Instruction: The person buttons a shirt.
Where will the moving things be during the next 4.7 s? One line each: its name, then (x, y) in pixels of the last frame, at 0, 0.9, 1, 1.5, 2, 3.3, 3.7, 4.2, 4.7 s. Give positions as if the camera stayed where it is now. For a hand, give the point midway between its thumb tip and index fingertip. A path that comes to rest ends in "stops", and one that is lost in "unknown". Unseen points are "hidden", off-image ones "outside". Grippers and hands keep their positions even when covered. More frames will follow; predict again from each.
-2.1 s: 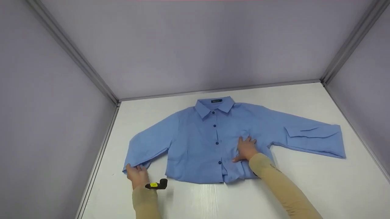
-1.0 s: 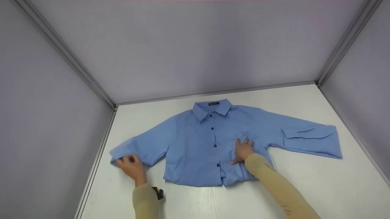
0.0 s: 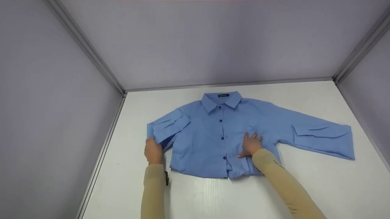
left hand: (152, 142) (121, 167) (122, 166) (126, 159) (129, 151) (115, 142) (183, 143) (195, 149) unknown

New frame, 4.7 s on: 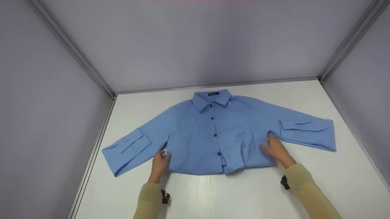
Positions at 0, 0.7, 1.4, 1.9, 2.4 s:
right hand: (261, 141) (269, 149) (243, 140) (229, 139) (226, 134)

